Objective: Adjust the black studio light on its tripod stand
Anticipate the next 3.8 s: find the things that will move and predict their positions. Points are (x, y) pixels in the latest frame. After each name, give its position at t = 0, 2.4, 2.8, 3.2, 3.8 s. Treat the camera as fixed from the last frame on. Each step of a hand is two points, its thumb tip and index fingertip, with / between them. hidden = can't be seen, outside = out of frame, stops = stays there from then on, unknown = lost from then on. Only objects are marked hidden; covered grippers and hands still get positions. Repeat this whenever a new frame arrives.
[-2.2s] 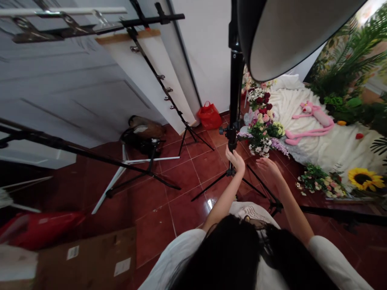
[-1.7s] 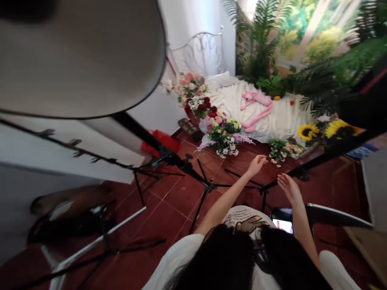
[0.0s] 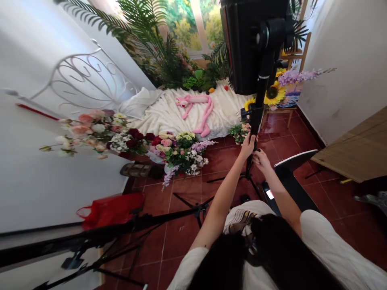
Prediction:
black studio light on tripod stand: (264, 74) (254, 97) stops
right hand: (252, 151)/(260, 155) (243, 136)/(247, 131) (251, 145)/(257, 137) (257, 156)/(261, 157) (258, 147)/(256, 159)

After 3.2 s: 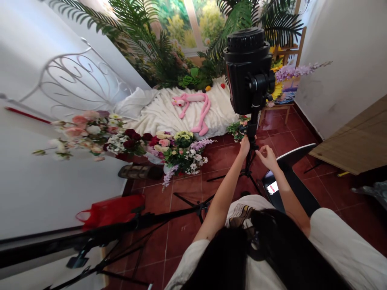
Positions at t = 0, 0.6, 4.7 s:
black studio light on tripod stand: (253, 91) (255, 92) (262, 87)
right hand: (256, 151)/(261, 153) (257, 142)/(256, 154) (229, 168)/(238, 170)

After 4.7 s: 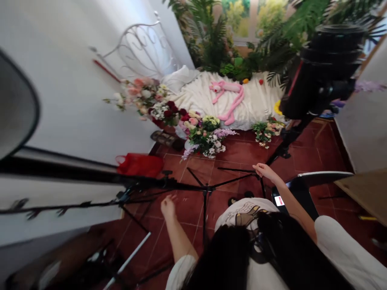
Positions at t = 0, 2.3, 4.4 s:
softbox light on tripod stand: (97, 174) (82, 152) (58, 145)
right hand: (251, 166)/(258, 171) (161, 172)/(167, 173) (82, 192)/(93, 175)

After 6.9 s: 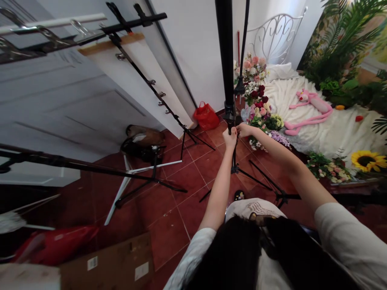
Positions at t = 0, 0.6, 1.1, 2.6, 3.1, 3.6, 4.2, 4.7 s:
black studio light on tripod stand: (360, 199) (360, 199) (360, 199) outside outside outside outside outside
softbox light on tripod stand: (229, 89) (229, 90) (228, 93) (234, 133) stops
left hand: (232, 126)/(235, 135) (232, 126)/(235, 134) (232, 126)/(235, 135) (375, 186)/(376, 203) unknown

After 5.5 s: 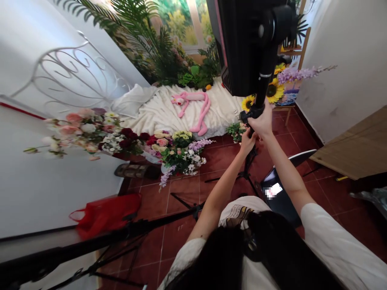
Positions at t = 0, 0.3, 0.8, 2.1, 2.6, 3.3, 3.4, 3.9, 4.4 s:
left hand: (257, 129)/(256, 135) (254, 130)/(255, 141) stops
right hand: (243, 111)/(248, 100) (243, 110)/(249, 99) (254, 158)/(263, 158) (255, 152)/(258, 160) (249, 150)/(261, 157) (257, 145)/(259, 158) (256, 148)/(262, 158) (251, 153)/(260, 157) (248, 152)/(262, 157)

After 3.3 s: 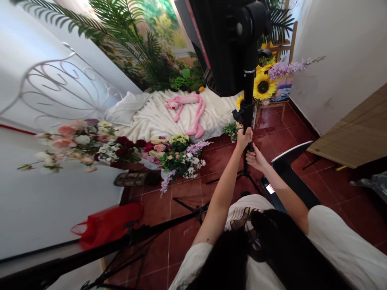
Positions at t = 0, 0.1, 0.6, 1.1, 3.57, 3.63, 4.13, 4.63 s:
black studio light on tripod stand: (248, 69) (248, 69) (248, 69) (248, 70) (237, 151) stops
softbox light on tripod stand: (103, 248) (103, 248) (103, 248) (103, 248) hidden outside outside outside
right hand: (252, 141)/(255, 154) (251, 144)/(258, 153) (247, 149)/(256, 153) (244, 148)/(259, 152) (206, 188)/(218, 186) (202, 191)/(214, 188) (135, 222)/(149, 222) (126, 221)/(144, 222)

